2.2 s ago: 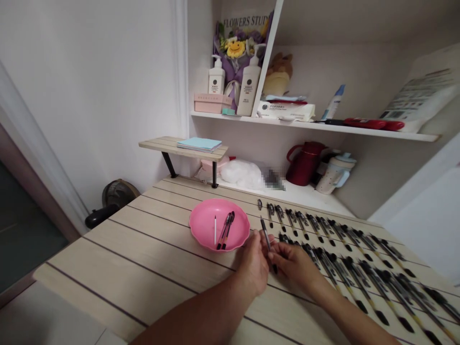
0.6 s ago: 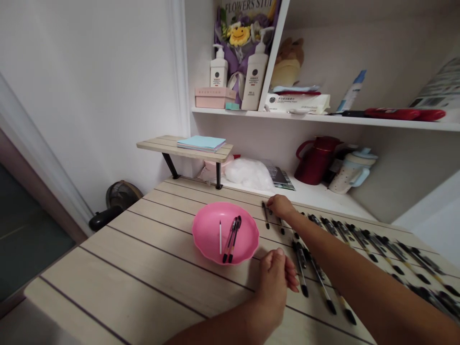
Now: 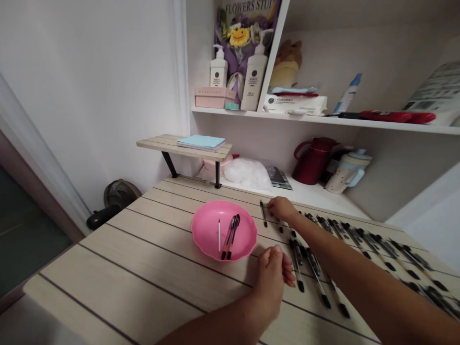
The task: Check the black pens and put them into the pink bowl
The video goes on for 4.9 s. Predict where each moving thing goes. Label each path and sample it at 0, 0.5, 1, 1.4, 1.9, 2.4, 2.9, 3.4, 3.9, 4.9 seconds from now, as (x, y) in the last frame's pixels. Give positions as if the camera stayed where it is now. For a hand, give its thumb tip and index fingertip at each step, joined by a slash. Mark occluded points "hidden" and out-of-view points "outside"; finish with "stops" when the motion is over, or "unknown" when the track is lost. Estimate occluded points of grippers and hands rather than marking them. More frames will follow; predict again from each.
black pen: (233, 238) (233, 238) (233, 238) (231, 241) (283, 254) (306, 287) (318, 300) (310, 294) (311, 297) (322, 306)
left hand: (278, 246)/(289, 263) (278, 246)/(288, 263) (279, 246)/(288, 263) (280, 249)/(286, 260) (272, 241)/(287, 252) (315, 284)/(296, 276) (316, 285)/(317, 297) (313, 279)/(309, 289) (319, 284)/(309, 288) (319, 286)/(325, 303)
right hand: (273, 210)/(268, 210) (260, 208)/(260, 209) unknown

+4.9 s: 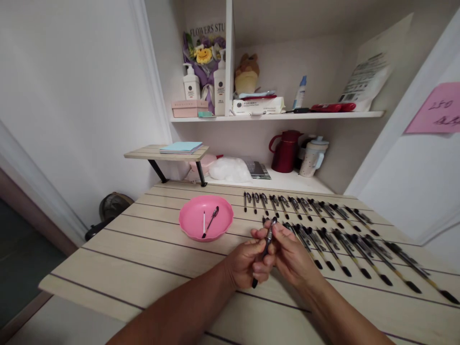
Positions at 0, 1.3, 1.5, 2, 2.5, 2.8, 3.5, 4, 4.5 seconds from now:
black pen: (265, 250) (249, 242) (249, 242) (247, 241) (255, 250) (255, 252) stops
clear pen cap with black clip: (274, 222) hidden hidden hidden (255, 222) stops
left hand: (268, 241)/(274, 252) (248, 225)/(254, 231) (249, 225)/(255, 231) (248, 225)/(254, 231) (262, 236)/(261, 239) (263, 236)/(262, 242) (261, 235)/(265, 243) (263, 236)/(266, 245) (263, 238)/(267, 247)
right hand: (273, 225)/(267, 226) (256, 212)/(263, 218) (255, 217)/(259, 220) (259, 212)/(260, 216) (261, 220)/(263, 233) (259, 225)/(262, 233) (263, 224)/(264, 234) (264, 225)/(261, 231) (264, 224)/(262, 229)

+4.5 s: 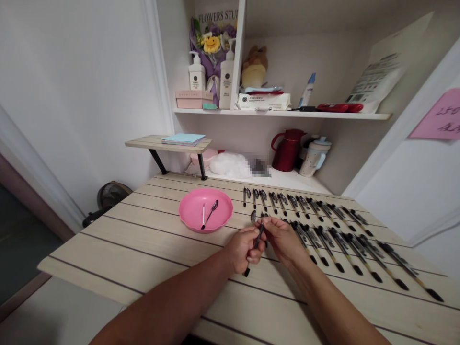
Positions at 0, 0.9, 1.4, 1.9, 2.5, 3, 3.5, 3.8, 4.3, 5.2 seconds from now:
black pen: (254, 247) (242, 239) (242, 238) (241, 237) (246, 237) (250, 226) (251, 226) (253, 228) (254, 229) (255, 224)
left hand: (262, 232)/(264, 240) (244, 220)/(248, 225) (244, 220)/(248, 225) (244, 220)/(249, 224) (251, 225)/(252, 228) (250, 214)/(249, 215) (250, 214)/(248, 213) (251, 218)/(250, 216) (251, 218)/(251, 215) (217, 196)/(216, 199)
right hand: (264, 218)/(261, 223) (260, 221)/(257, 222) (258, 226)/(253, 223) (259, 221)/(255, 220) (274, 249)/(270, 253) (269, 257)/(264, 261) (265, 260)/(260, 265) (264, 262)/(260, 267) (264, 262)/(260, 266) (263, 264)/(262, 271)

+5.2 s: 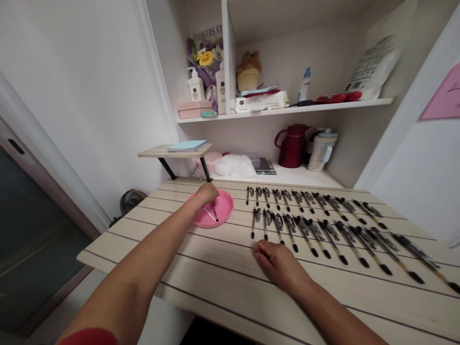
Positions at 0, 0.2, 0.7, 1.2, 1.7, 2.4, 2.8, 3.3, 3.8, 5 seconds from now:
pink bowl: (213, 209) (213, 209) (213, 209) (204, 205) (175, 210) (174, 214) stops
black pen: (215, 211) (215, 211) (212, 204) (234, 203) (204, 207) (261, 224) (266, 236) (257, 237) stops
left hand: (219, 195)/(218, 198) (214, 204)/(207, 209) (216, 202)/(216, 208) (235, 209)/(235, 209) (207, 212)/(205, 214) (267, 224)/(264, 231) (274, 232)/(276, 235) (263, 223)/(270, 230) (263, 223)/(267, 233) (261, 223)/(266, 233)
right hand: (261, 255)/(260, 262) (259, 254)/(259, 262) (260, 252)/(258, 259) (264, 251)/(259, 255) (263, 252)/(259, 256) (272, 200)/(264, 205) (282, 202)/(277, 206) (274, 205)/(274, 211) (264, 211)/(267, 217) (264, 212)/(265, 217)

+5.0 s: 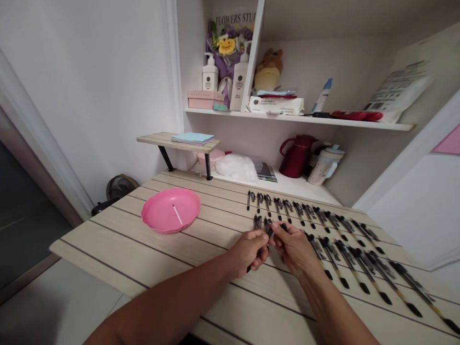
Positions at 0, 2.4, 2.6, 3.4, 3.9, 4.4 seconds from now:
black pen: (259, 249) (232, 215) (231, 215) (232, 216) stops
clear pen cap with black clip: (282, 227) hidden hidden (239, 193) stops
left hand: (269, 234)/(272, 245) (237, 206)/(237, 212) (236, 206)/(236, 212) (237, 205)/(238, 212) (239, 206)/(240, 211) (239, 209)/(241, 212)

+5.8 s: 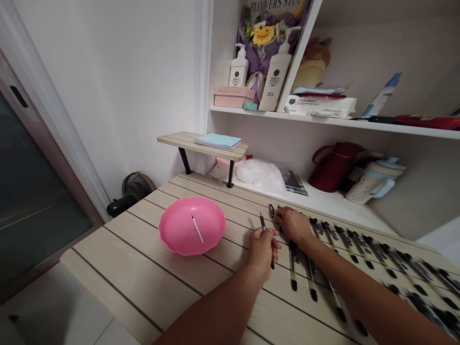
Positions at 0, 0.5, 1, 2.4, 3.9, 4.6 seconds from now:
black pen: (267, 240) (262, 236) (264, 219) (270, 213) stops
left hand: (273, 232)/(275, 233) (259, 224)/(261, 227) (255, 220)/(255, 218) (260, 222)/(261, 221) outside outside
right hand: (279, 217)/(279, 219) (268, 219)/(271, 231) (267, 228)/(266, 228) (267, 218)/(271, 215) outside outside

